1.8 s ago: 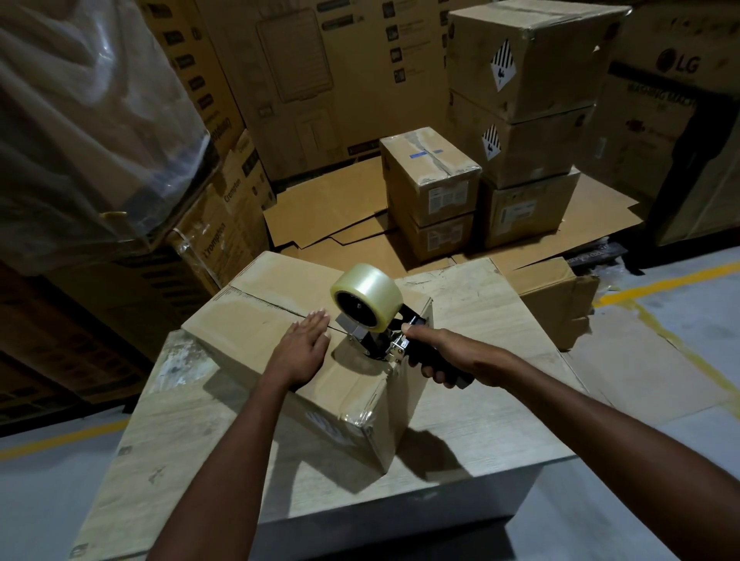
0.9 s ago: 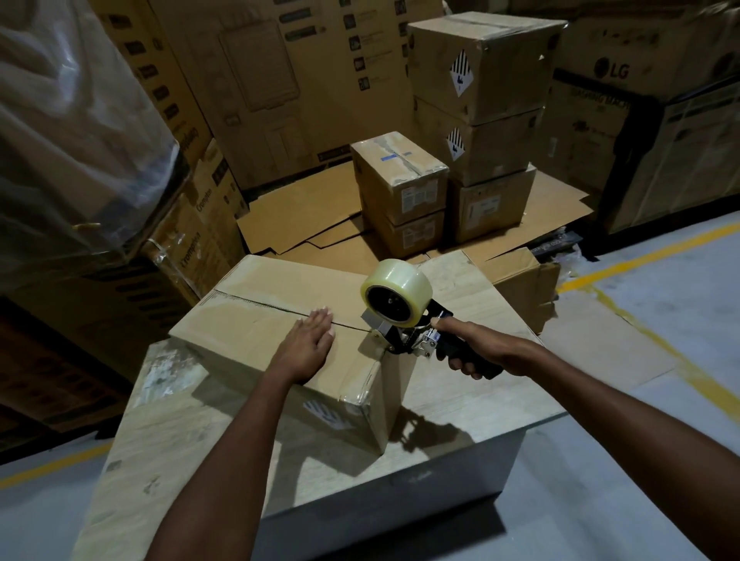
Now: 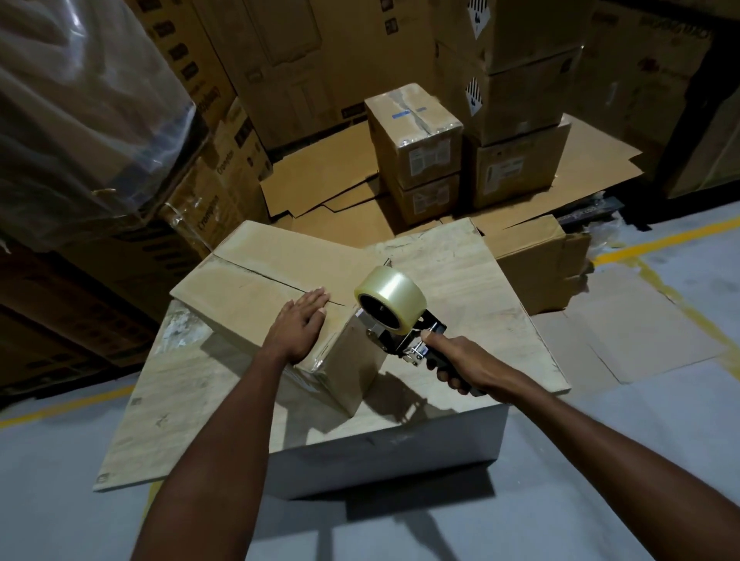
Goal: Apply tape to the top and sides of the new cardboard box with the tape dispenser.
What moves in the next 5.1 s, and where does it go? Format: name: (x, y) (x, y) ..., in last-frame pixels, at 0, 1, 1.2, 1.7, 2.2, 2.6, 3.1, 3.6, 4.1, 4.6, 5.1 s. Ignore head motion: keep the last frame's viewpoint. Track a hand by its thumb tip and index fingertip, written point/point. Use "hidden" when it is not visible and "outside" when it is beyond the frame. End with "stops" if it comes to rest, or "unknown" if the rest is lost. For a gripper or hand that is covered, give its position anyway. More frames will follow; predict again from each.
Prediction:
plain brown cardboard box: (289, 307) (300, 301) (305, 300) (310, 300) (307, 301) (302, 301) (284, 313) (254, 332) (248, 322) stops
tape dispenser with clear tape roll: (407, 327) (421, 333) (440, 326) (473, 322) (478, 326) (478, 326) stops
left hand: (320, 310)/(327, 292) (335, 306)/(325, 287) (343, 313)/(327, 285) (344, 327)/(326, 285) (345, 330)/(327, 285) (345, 334)/(327, 286) (316, 364)/(313, 307) (265, 395)/(277, 330) (242, 376)/(243, 346) (222, 360)/(234, 344) (224, 360)/(236, 344)
right hand: (424, 333)/(433, 367) (431, 335)/(418, 369) (451, 328)/(437, 357) (478, 324)/(461, 337) (490, 329)/(461, 347) (489, 347)/(483, 355) (401, 332)/(401, 320) (328, 357)/(305, 332) (290, 356)/(298, 329) (280, 356)/(300, 326) (278, 372)/(299, 327)

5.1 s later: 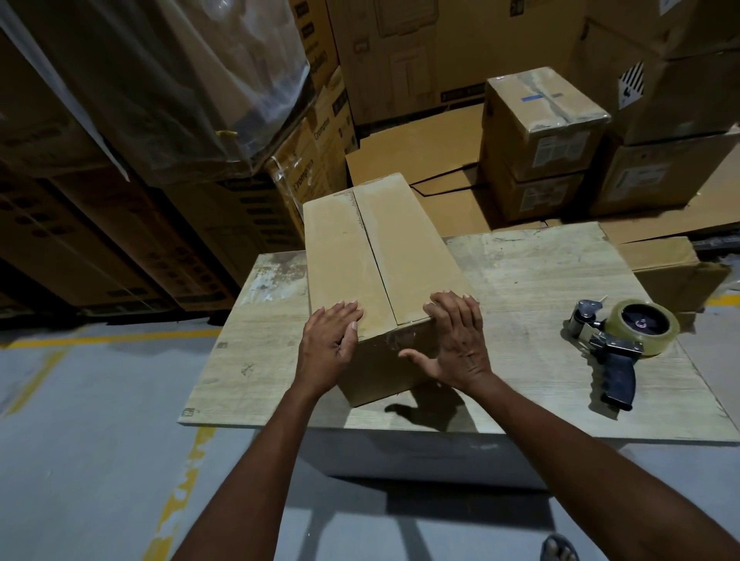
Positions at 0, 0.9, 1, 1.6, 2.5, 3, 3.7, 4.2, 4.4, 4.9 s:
left hand: (350, 321)/(359, 308) (351, 322)/(359, 308) (353, 324)/(361, 309) (375, 288)/(371, 267) (374, 273)/(377, 260) (373, 271)/(373, 255) (361, 237)/(368, 224) (360, 236)/(368, 223) (359, 233)/(362, 219) (351, 223)/(350, 211)
right hand: (402, 347)/(432, 303) (420, 350)/(430, 305) (426, 357)/(431, 307) (402, 325)/(388, 297) (394, 321)/(380, 301) (411, 271)/(397, 272) (390, 286)/(372, 279) (383, 250)/(376, 238) (387, 242)/(385, 228) (371, 235)/(395, 206)

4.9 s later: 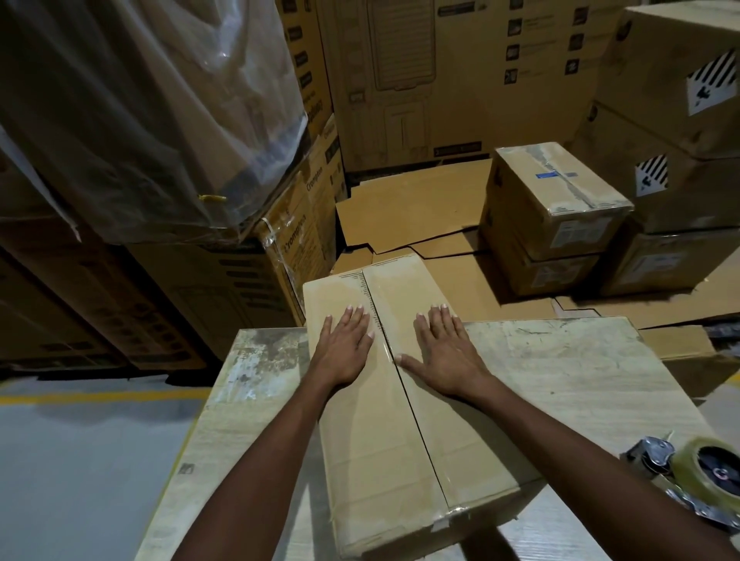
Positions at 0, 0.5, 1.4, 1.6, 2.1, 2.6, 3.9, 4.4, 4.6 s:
plain brown cardboard box: (409, 407) (410, 406) (404, 390) (405, 387) (398, 378) (397, 377) (407, 408) (414, 416) (407, 415)
left hand: (369, 329)/(365, 308) (380, 317)/(353, 291) (373, 285)/(340, 263) (370, 274)/(345, 266) (361, 268)/(349, 275) (358, 264)/(348, 276) (395, 375)/(359, 334) (426, 455)/(390, 401) (422, 449)/(405, 414)
right hand: (398, 353)/(423, 309) (404, 340)/(428, 304) (389, 316)/(424, 284) (389, 315)/(424, 283) (373, 273)/(415, 252) (369, 264)/(408, 251) (432, 416)/(458, 340) (521, 478)/(542, 408) (600, 473)/(611, 442)

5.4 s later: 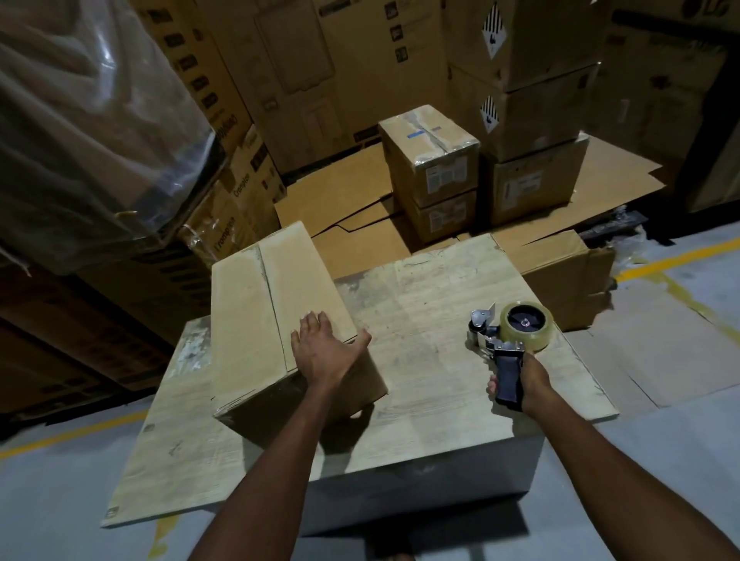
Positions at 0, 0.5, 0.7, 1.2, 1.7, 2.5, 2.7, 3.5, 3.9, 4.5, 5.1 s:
plain brown cardboard box: (291, 333) (313, 319) (328, 317) (322, 331) stops
tape dispenser with clear tape roll: (511, 345) (507, 347) (497, 351) (430, 289) (371, 262) (300, 263) (300, 266) (296, 272) (298, 273) (293, 284) (291, 319)
left hand: (365, 328)/(319, 311) (362, 357)/(331, 318) (352, 367)/(333, 323) (348, 339)/(329, 297) (294, 322)/(288, 300) (231, 308)/(249, 318) (233, 316)/(234, 316) (223, 327)/(232, 324) (215, 314)/(234, 322) (228, 344)/(242, 330) (209, 344)/(196, 334)
right hand: (518, 355)/(500, 376) (508, 353)/(479, 361) (490, 358)/(471, 364) (437, 300)/(423, 338) (358, 271)/(343, 311) (271, 276)/(273, 318) (270, 278)/(274, 321) (266, 283)/(276, 327) (269, 284)/(279, 327) (268, 289)/(279, 335) (268, 323)/(280, 364)

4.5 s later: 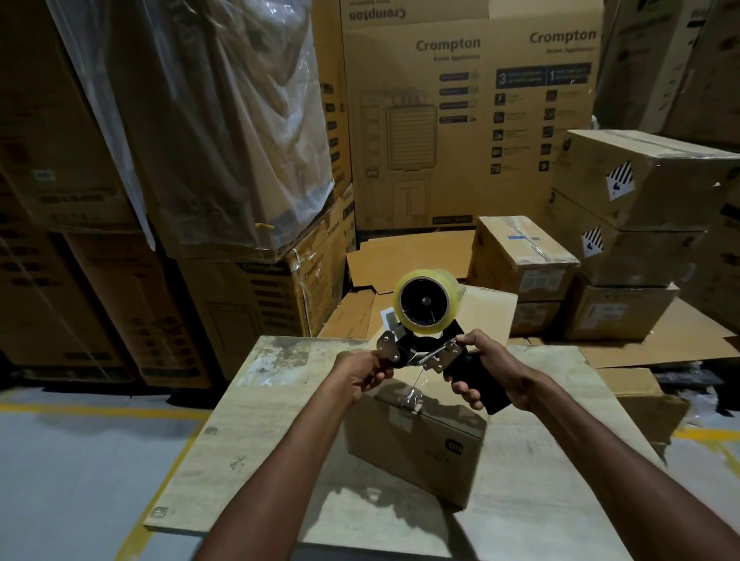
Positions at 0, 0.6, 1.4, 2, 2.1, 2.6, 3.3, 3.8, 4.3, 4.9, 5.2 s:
plain brown cardboard box: (431, 393) (431, 393) (429, 383) (431, 384) (431, 384) (431, 383) (434, 383) (437, 383) (445, 382) (460, 374) (463, 370)
tape dispenser with clear tape roll: (435, 337) (414, 367) (409, 373) (408, 375) (409, 376) (424, 381) (466, 401) (512, 420) (524, 425) (574, 477) (562, 466)
left hand: (371, 373)/(385, 365) (336, 367)/(325, 353) (337, 375)/(330, 365) (340, 410)/(353, 374) (338, 413)/(352, 376) (340, 410)/(352, 373) (384, 389)/(353, 377) (380, 386)/(351, 376) (434, 409)/(399, 387) (454, 419)/(402, 395) (463, 413)/(409, 402)
right hand: (456, 337)/(450, 382) (437, 367)/(436, 411) (432, 373)/(432, 417) (430, 375)/(432, 422) (429, 376)/(432, 424) (446, 379)/(450, 424) (487, 399)/(490, 447) (542, 424)/(543, 469) (556, 433)/(552, 478) (602, 494)/(596, 545) (586, 482)/(570, 525)

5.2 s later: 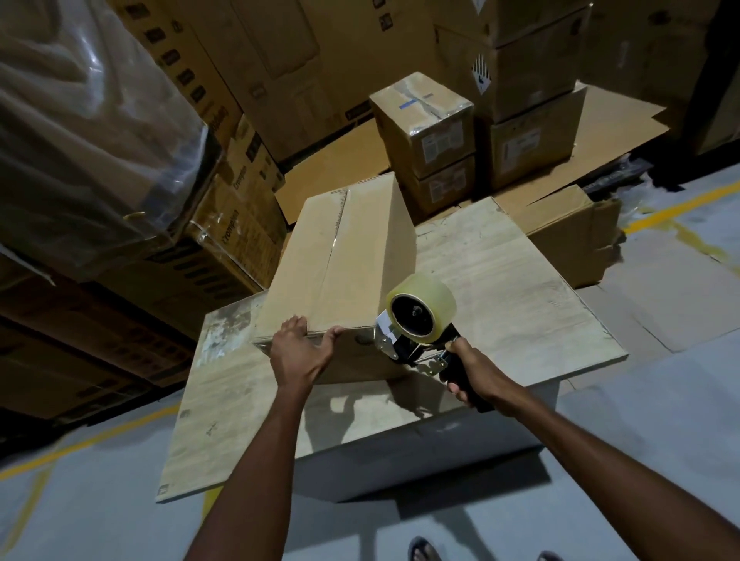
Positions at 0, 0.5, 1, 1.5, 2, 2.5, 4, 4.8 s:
plain brown cardboard box: (342, 281) (342, 278) (341, 276) (341, 274) (335, 273) (333, 274) (322, 281) (321, 283)
tape dispenser with clear tape roll: (425, 334) (480, 322) (497, 315) stops
left hand: (339, 324)/(303, 331) (346, 314)/(306, 324) (343, 311)/(304, 313) (343, 316)/(324, 298) (346, 317)/(346, 294) (346, 322)/(347, 295) (294, 329)/(296, 305) (298, 337)/(301, 311)
right hand: (447, 339)/(446, 377) (484, 330)/(468, 354) (495, 321)/(478, 331) (454, 320)/(450, 309) (387, 312)/(388, 284) (381, 322)/(390, 288) (371, 315)/(371, 294) (351, 323)/(338, 306)

